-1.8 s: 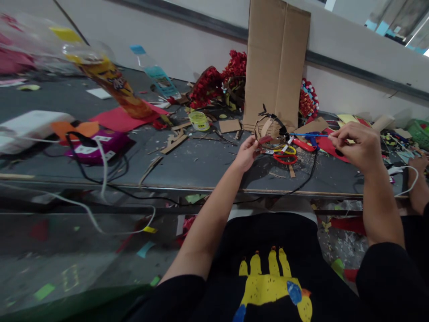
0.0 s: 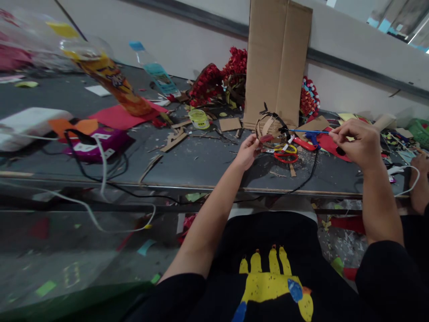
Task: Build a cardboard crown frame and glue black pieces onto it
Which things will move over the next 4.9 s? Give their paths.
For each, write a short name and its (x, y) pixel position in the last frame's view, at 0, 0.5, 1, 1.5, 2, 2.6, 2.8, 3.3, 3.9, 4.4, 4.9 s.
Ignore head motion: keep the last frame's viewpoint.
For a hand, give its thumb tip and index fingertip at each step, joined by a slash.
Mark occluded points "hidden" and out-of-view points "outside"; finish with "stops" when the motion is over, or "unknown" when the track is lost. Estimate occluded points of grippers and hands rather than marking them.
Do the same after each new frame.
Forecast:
blue paintbrush: (310, 131) (310, 133) (306, 140) (305, 145) (305, 143) (315, 138) (311, 141) (312, 135) (308, 133) (313, 129) (310, 132)
right hand: (332, 135)/(341, 144) (331, 137)/(342, 146) (322, 144)/(329, 154) (320, 151)/(318, 153) (322, 153)/(317, 157) (337, 150)/(333, 158) (334, 150)/(326, 158) (336, 143)/(329, 151) (332, 140)/(327, 149) (337, 135)/(334, 141) (333, 136)/(328, 143)

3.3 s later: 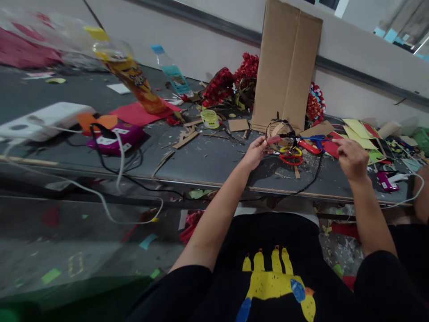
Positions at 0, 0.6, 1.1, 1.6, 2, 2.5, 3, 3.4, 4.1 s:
right hand: (341, 148)/(334, 155) (337, 144)/(332, 153) (343, 140)/(340, 146) (339, 140)/(334, 147) (341, 142)/(335, 148) (347, 138)/(340, 148) (339, 141)/(333, 148) (346, 140)/(341, 149) (343, 142)/(336, 149)

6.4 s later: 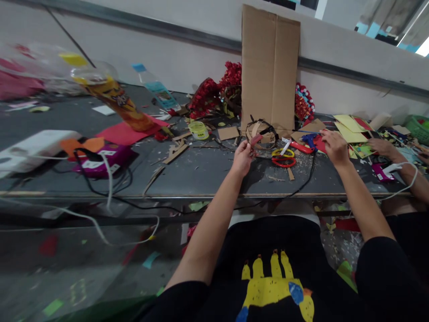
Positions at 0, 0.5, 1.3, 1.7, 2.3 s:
cardboard crown frame: (262, 137) (254, 133) (262, 137) stops
blue paintbrush: (308, 136) (297, 136) (296, 142) (300, 140) (304, 148)
left hand: (254, 142)/(251, 144) (246, 139)/(244, 142) (253, 142)/(251, 145) stops
right hand: (325, 139)/(318, 142) (318, 142)/(313, 148) (316, 149)/(310, 152) (320, 146)/(315, 151) (318, 153)/(321, 158)

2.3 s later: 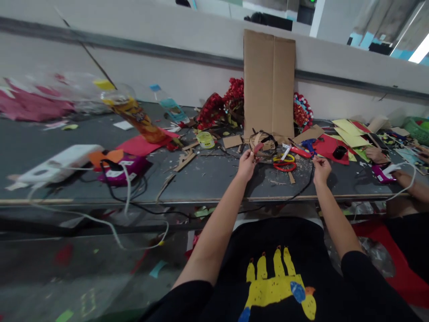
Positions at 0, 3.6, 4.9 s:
cardboard crown frame: (263, 146) (254, 158) (254, 158)
right hand: (317, 156)/(320, 161) (307, 160)/(314, 159) (307, 160)/(313, 159)

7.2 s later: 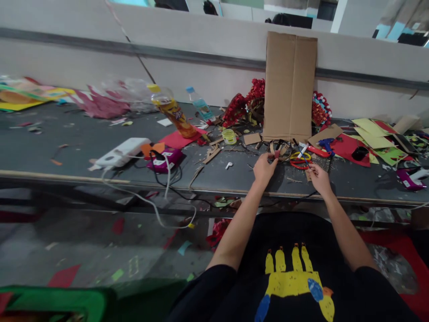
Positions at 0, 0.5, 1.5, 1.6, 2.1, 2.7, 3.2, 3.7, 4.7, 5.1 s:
blue paintbrush: (305, 160) (310, 160) (298, 159) (298, 159) (296, 163) (304, 161) (299, 160) (298, 166) (300, 163) (306, 162)
right hand: (308, 170)/(307, 166) (309, 169)/(310, 167) (307, 170)/(304, 164) (307, 170)/(303, 164) (303, 174)/(298, 169) (315, 171)/(309, 164) (307, 172)/(303, 165) (306, 179)/(301, 171) (309, 173)/(305, 166) (315, 172)/(310, 164)

